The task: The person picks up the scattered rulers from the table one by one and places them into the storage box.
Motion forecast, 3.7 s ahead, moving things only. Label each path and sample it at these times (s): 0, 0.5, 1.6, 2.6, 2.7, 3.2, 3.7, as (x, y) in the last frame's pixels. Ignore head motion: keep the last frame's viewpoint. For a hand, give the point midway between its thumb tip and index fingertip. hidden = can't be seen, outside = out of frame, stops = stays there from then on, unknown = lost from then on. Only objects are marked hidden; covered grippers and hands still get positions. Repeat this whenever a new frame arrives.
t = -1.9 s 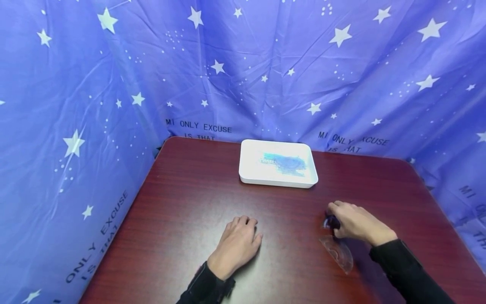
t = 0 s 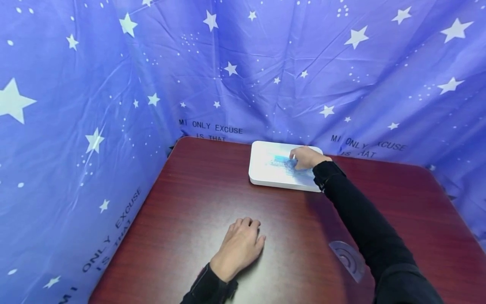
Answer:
large clear plastic protractor: (349, 259) (349, 259) (348, 257) (339, 233) (337, 222) (317, 166) (299, 162)
right hand: (298, 164) (315, 177) (349, 250) (344, 232) (342, 223) (317, 167) (299, 159)

